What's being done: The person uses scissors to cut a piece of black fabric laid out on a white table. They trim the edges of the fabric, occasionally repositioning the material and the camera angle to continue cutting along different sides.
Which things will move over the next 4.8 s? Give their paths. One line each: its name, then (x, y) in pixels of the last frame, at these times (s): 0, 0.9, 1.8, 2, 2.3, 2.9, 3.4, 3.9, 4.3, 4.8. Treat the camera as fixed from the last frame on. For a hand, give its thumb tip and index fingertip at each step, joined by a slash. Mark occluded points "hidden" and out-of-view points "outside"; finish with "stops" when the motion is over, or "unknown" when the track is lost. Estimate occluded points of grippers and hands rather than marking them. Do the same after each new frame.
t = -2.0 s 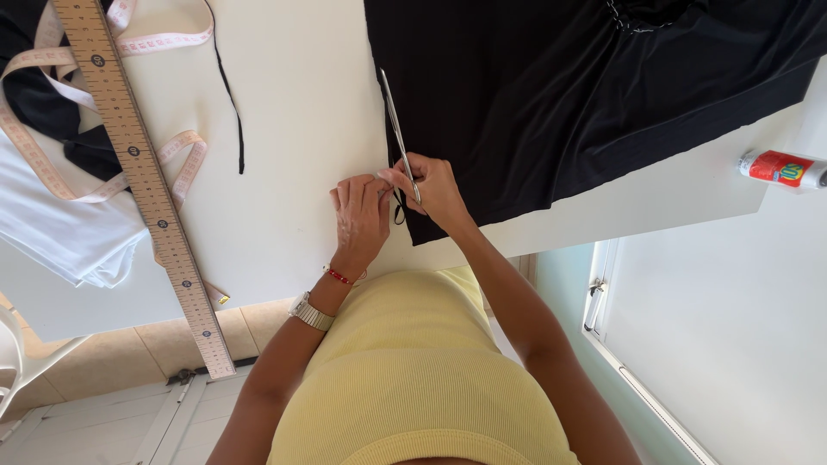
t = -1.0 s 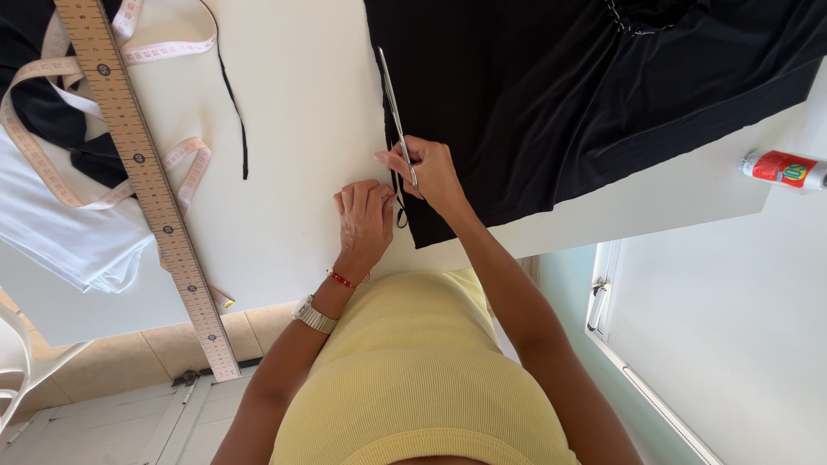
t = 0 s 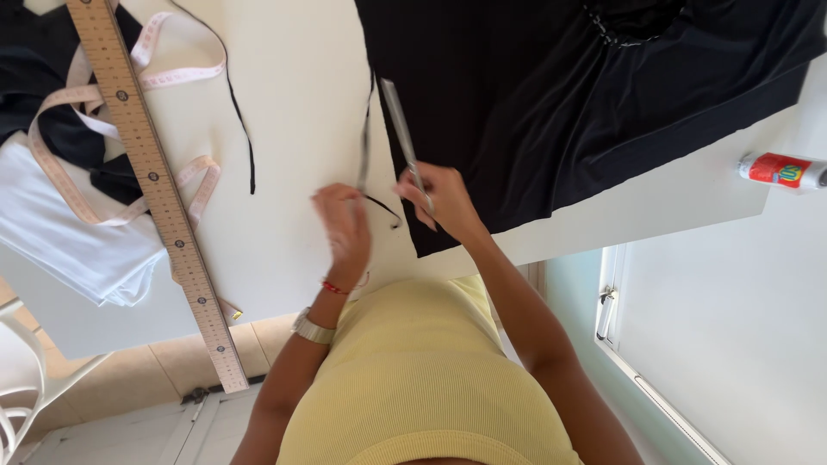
silver scissors: (407, 149) (418, 173) (392, 122) (391, 117) (389, 110) (387, 100) (387, 99) (389, 101) (388, 86) (385, 66)
thin black fabric strip: (362, 185) (349, 96) (366, 87) (368, 88) (372, 92) stops
left hand: (359, 198)/(361, 197) (358, 83)/(349, 88) (359, 92)/(362, 93) (360, 91)/(364, 93) (365, 93)/(367, 96) (366, 95)/(368, 100) stops
right hand: (392, 188)/(403, 198) (410, 215)/(411, 183) (381, 155)/(384, 156) (379, 149)/(384, 153) (377, 143)/(383, 148) (376, 134)/(382, 141) (377, 132)/(384, 142) (377, 134)/(384, 143) (375, 118)/(383, 130) (370, 99)/(382, 114)

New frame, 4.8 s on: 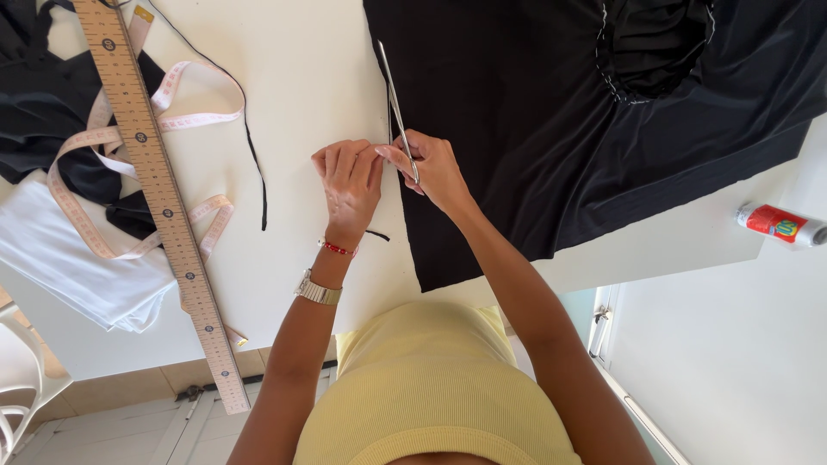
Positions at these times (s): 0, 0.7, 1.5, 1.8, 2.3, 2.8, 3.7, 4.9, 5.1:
silver scissors: (399, 119) (399, 123) (395, 91) (396, 92) (390, 66) (386, 54) (383, 34) outside outside
right hand: (384, 150)/(394, 163) (383, 153)/(396, 167) (376, 123)/(391, 140) (378, 123)/(392, 140) (370, 101)/(386, 123) (367, 91)/(384, 112) (357, 61)/(385, 93) (344, 21)/(384, 61) (343, 20)/(390, 53)

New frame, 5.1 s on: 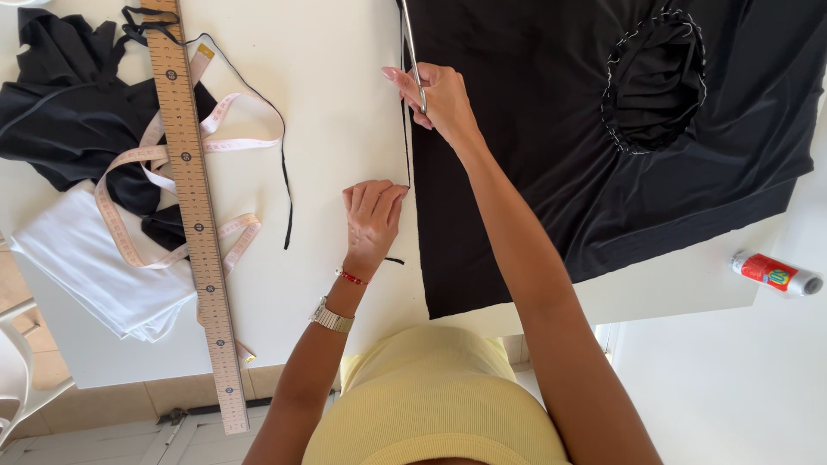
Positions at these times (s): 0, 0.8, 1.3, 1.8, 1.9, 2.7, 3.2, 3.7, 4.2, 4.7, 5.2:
silver scissors: (412, 52) (409, 31) (409, 25) (421, 50) (469, 63) (557, 57) (410, 29) (403, 7) outside outside outside
thin black fabric strip: (410, 181) (409, 179) (411, 179) (362, 166) (342, 168) (363, 44) outside outside (370, 13) stops
left hand: (401, 189)/(405, 192) (403, 189)/(404, 193) (403, 189)/(404, 194) (355, 179)/(356, 176) (335, 177)/(336, 178) (374, 41)/(353, 1) outside outside outside (388, 3)/outside (384, 5)/outside
right hand: (384, 68)/(421, 98) (379, 42)/(408, 81) (378, 37)/(420, 71) (403, 84)/(413, 104) (435, 102)/(445, 113) (507, 95)/(558, 53) (394, 56)/(387, 64) (388, 30)/(386, 55) (379, 16)/(385, 42) (377, 8)/(384, 34) (379, 18)/(386, 43)

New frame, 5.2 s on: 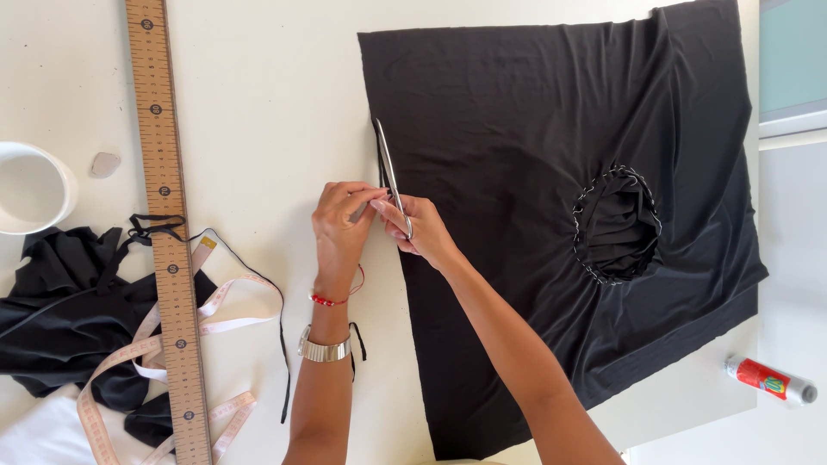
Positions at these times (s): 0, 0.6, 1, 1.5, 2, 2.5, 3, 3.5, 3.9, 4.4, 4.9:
silver scissors: (393, 181) (393, 166) (392, 153) (421, 232) (502, 257) (606, 289) (599, 237) (497, 125) (507, 426) (557, 376) outside
large black fabric garment: (565, 226) (565, 226) (565, 226) (565, 226) (565, 226) (571, 230) (575, 217) (533, 190) (509, 231) (524, 250) (577, 339)
thin black fabric strip: (366, 207) (365, 205) (364, 205) (335, 172) (319, 191) (615, 428) stops
left hand: (381, 195)/(384, 191) (374, 195)/(377, 197) (373, 192)/(376, 196) (354, 190)/(348, 174) (341, 188)/(334, 174) (431, 129)/(427, 90) (412, 203)/(398, 160) (540, 442)/(547, 406) (465, 247)/(455, 194) (467, 293)/(444, 240) (521, 439)/(550, 420)
right hand: (376, 204)/(383, 221) (375, 185)/(381, 209) (374, 173)/(377, 199) (406, 254)/(408, 273) (477, 279)/(460, 279) (565, 290)/(593, 282) (575, 253)/(611, 226) (495, 169)/(505, 151) (509, 426)/(518, 410) (547, 393)/(567, 383) outside

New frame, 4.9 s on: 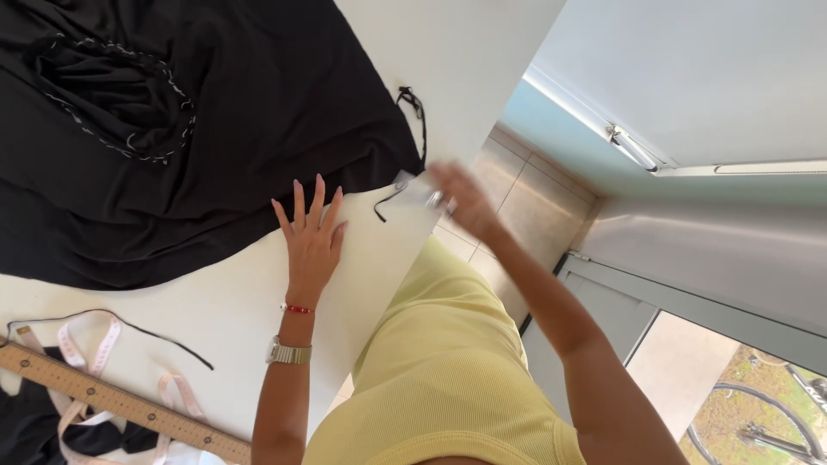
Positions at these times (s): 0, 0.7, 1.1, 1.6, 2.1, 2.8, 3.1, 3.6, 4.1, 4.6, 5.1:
silver scissors: (424, 192) (482, 69) (450, 150) (473, 204) (460, 222) (447, 204) (447, 207) (450, 211) (446, 197) (438, 186) (439, 189)
large black fabric garment: (187, 129) (254, 108) (285, 107) stops
thin black fabric strip: (423, 136) (459, 96) (456, 82) stops
left hand: (345, 223)/(342, 191) (378, 193)/(390, 165) (404, 191)/(404, 176) (417, 183)/(413, 180) stops
right hand: (437, 197)/(436, 168) (475, 85)/(486, 55) (439, 157)/(439, 125) (469, 225)/(465, 214) (455, 247)/(450, 235) (441, 228)/(443, 225) (443, 230)/(447, 228) (447, 233)/(452, 233) (437, 219)/(440, 217) stops

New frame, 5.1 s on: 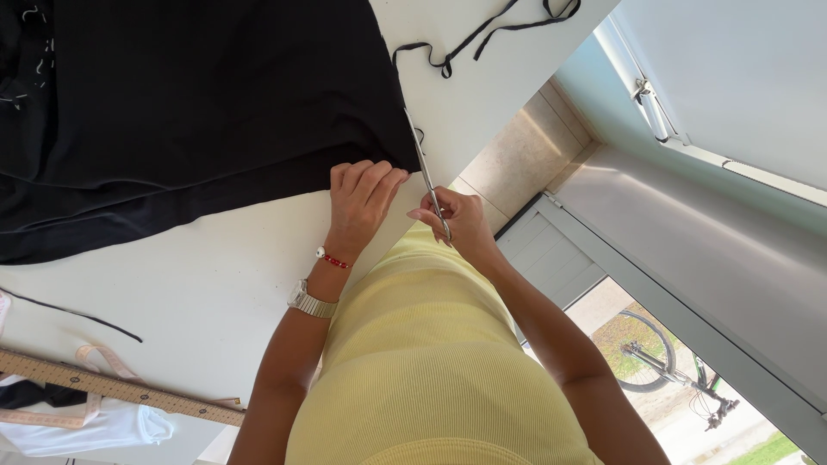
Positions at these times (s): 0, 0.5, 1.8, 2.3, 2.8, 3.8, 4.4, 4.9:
silver scissors: (426, 178) (422, 159) (421, 154) (495, 167) (421, 157) (416, 144) (418, 142) (409, 120)
left hand: (403, 173)/(402, 172) (403, 178)/(403, 175) (399, 175)/(399, 171) (396, 156)/(392, 145) (397, 163)/(393, 162) (401, 165)/(396, 164) (398, 166)/(394, 166) (397, 167)/(398, 161)
right hand: (415, 214)/(426, 214) (410, 200)/(419, 197) (408, 187)/(412, 189) (467, 195)/(468, 197) (406, 194)/(411, 194) (404, 184)/(417, 187) (406, 184)/(415, 187) (399, 161)/(415, 168)

